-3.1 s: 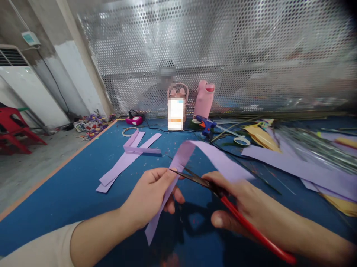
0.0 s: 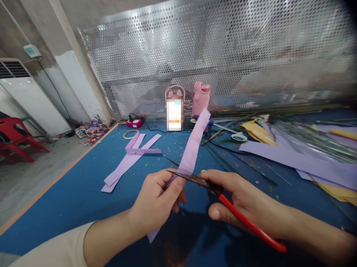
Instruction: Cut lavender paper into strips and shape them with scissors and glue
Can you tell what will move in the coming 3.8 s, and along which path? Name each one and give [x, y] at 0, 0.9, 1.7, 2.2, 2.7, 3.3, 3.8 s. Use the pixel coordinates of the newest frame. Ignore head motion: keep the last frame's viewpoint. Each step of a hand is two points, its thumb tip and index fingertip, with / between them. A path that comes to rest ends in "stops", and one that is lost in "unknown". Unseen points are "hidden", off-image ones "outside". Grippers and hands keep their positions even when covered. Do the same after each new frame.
folded lavender paper strip: [183, 172] [184, 171] [179, 169] [185, 168] [186, 165] stops
right hand: [202, 213]/[202, 196] [202, 207]/[207, 202] [208, 225]/[197, 189] [209, 216]/[201, 198] [203, 205]/[203, 197] [209, 222]/[197, 183] [212, 222]/[198, 191]

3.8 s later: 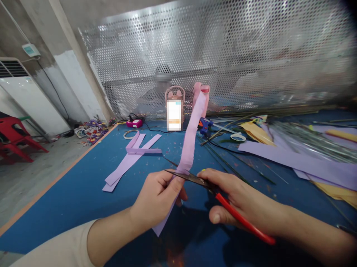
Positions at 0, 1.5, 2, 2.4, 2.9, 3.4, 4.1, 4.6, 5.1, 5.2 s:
red-handled scissors: [216, 194] [215, 187] [222, 184] [220, 191] stops
folded lavender paper strip: [185, 162] [177, 166] [178, 164] [183, 168] [180, 173] [182, 170] [186, 167] stops
left hand: [185, 176]/[185, 197] [181, 167]/[182, 182] [181, 168]/[181, 180] [187, 174]/[187, 184] [187, 176]/[183, 190] [186, 176]/[185, 190] [187, 176]/[189, 194] [185, 173]/[186, 189] [186, 174]/[190, 186] [187, 175]/[189, 189]
right hand: [212, 219]/[198, 190] [211, 225]/[193, 181] [217, 214]/[199, 177] [215, 225]/[198, 184] [217, 223]/[200, 190] [219, 224]/[203, 195] [213, 211]/[205, 199] [207, 206]/[206, 194] [214, 222]/[201, 187] [212, 218]/[201, 189]

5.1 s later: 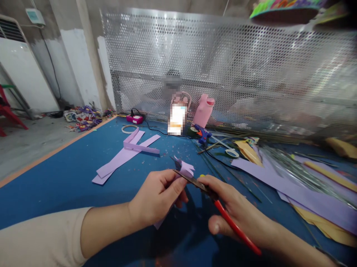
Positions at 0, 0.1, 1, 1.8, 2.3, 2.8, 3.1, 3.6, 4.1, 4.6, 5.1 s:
left hand: [187, 178]/[187, 191] [188, 179]/[187, 194] [184, 172]/[184, 185] [187, 179]/[187, 189] [186, 179]/[184, 192] [186, 177]/[183, 190] [184, 174]/[184, 184] [186, 177]/[184, 191] [186, 176]/[185, 191] [187, 177]/[183, 195] [187, 175]/[184, 189]
right hand: [213, 230]/[197, 194] [211, 226]/[197, 195] [212, 232]/[197, 192] [208, 229]/[197, 194] [202, 213]/[201, 202] [204, 209]/[198, 194] [208, 233]/[194, 187] [210, 229]/[196, 190] [207, 229]/[194, 188] [204, 217]/[198, 196] [199, 205]/[201, 200]

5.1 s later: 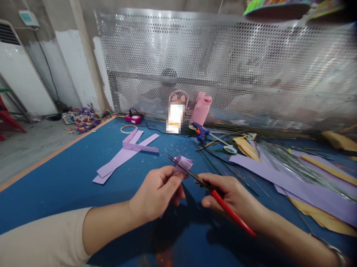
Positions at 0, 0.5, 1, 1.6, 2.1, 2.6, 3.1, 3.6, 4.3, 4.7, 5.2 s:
right hand: [197, 200]/[200, 195] [204, 225]/[193, 183] [208, 220]/[191, 183] [200, 205]/[199, 197] [204, 210]/[194, 185] [208, 226]/[192, 181] [198, 206]/[197, 193] [197, 199]/[199, 194] [211, 222]/[194, 185] [209, 222]/[192, 188] [203, 207]/[197, 197]

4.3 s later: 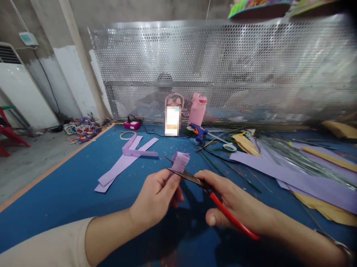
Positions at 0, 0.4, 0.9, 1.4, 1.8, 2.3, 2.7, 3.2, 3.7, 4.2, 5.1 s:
left hand: [182, 173]/[181, 190] [184, 178]/[183, 194] [184, 177]/[186, 190] [185, 176]/[184, 189] [182, 172]/[183, 186] [185, 177]/[185, 192] [185, 176]/[187, 190] [183, 175]/[182, 188] [180, 171]/[180, 185] [184, 176]/[183, 193] [184, 181]/[182, 194]
right hand: [211, 223]/[194, 187] [208, 223]/[193, 190] [202, 209]/[197, 199] [202, 205]/[200, 198] [210, 228]/[192, 185] [205, 221]/[192, 189] [204, 211]/[200, 202] [197, 203]/[202, 199] [206, 225]/[194, 190] [206, 216]/[196, 195] [194, 206]/[198, 197]

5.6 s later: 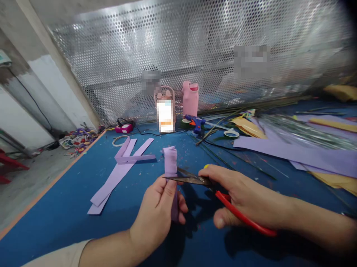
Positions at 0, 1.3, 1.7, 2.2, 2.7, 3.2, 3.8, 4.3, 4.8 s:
red-handled scissors: [217, 192] [218, 200] [218, 199] stops
folded lavender paper strip: [171, 163] [181, 169] [180, 168] [177, 167] [179, 166] [183, 165] [182, 165] stops
left hand: [177, 175]/[181, 190] [186, 187]/[194, 204] [188, 187]/[192, 199] [184, 182]/[190, 194] [188, 190]/[192, 202] [185, 187]/[191, 191] [187, 186]/[193, 194] [187, 187]/[190, 204] [186, 185]/[189, 195]
right hand: [209, 229]/[199, 184] [206, 222]/[203, 198] [204, 213]/[207, 202] [209, 236]/[198, 189] [210, 235]/[198, 188] [207, 230]/[198, 186] [209, 230]/[199, 188] [209, 226]/[204, 198] [209, 233]/[200, 193]

